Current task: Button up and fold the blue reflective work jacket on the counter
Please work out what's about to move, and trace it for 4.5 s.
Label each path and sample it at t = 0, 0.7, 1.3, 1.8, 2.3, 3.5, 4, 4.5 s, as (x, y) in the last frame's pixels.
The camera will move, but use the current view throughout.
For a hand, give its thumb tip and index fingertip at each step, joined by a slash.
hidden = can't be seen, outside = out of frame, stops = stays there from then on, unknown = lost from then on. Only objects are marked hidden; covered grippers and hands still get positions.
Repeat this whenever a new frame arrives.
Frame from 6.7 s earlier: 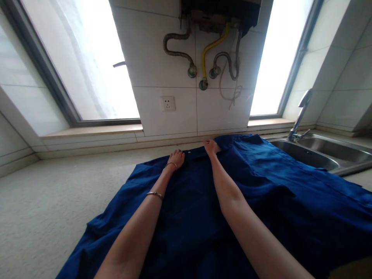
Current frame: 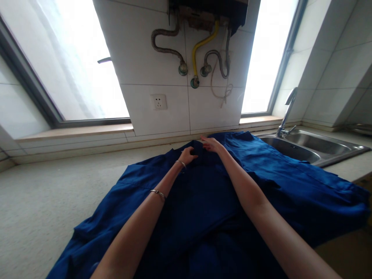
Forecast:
left hand: (198, 157)/(196, 153) (177, 158)/(175, 155) (169, 150)/(171, 153) (176, 144)/(173, 145) (178, 143)/(177, 147) unknown
right hand: (201, 137)/(202, 139) (189, 154)/(194, 147) (199, 149)/(199, 146) (200, 147)/(200, 142) (201, 146)/(200, 144) stops

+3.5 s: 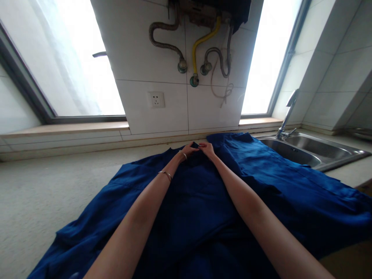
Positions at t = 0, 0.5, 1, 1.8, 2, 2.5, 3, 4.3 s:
blue reflective work jacket: (181, 209) (180, 212) (180, 213) (178, 216) (178, 217) (178, 216) (177, 216) (176, 211)
right hand: (199, 147)/(198, 144) (199, 148)/(199, 144) (201, 147)/(201, 145) (196, 152)/(197, 148) (191, 153)/(192, 147) (192, 152)/(196, 147) (190, 155)/(193, 149) (189, 154)/(196, 149)

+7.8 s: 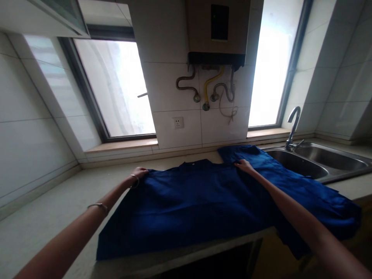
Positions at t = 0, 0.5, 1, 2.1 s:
blue reflective work jacket: (192, 203) (193, 195) (192, 194) (188, 194)
left hand: (149, 170)/(148, 171) (150, 162)/(149, 158) (150, 172)/(149, 173) (159, 178)/(159, 172)
right hand: (236, 162)/(239, 165) (235, 154)/(238, 155) (231, 162)/(235, 162) (217, 176)/(215, 171)

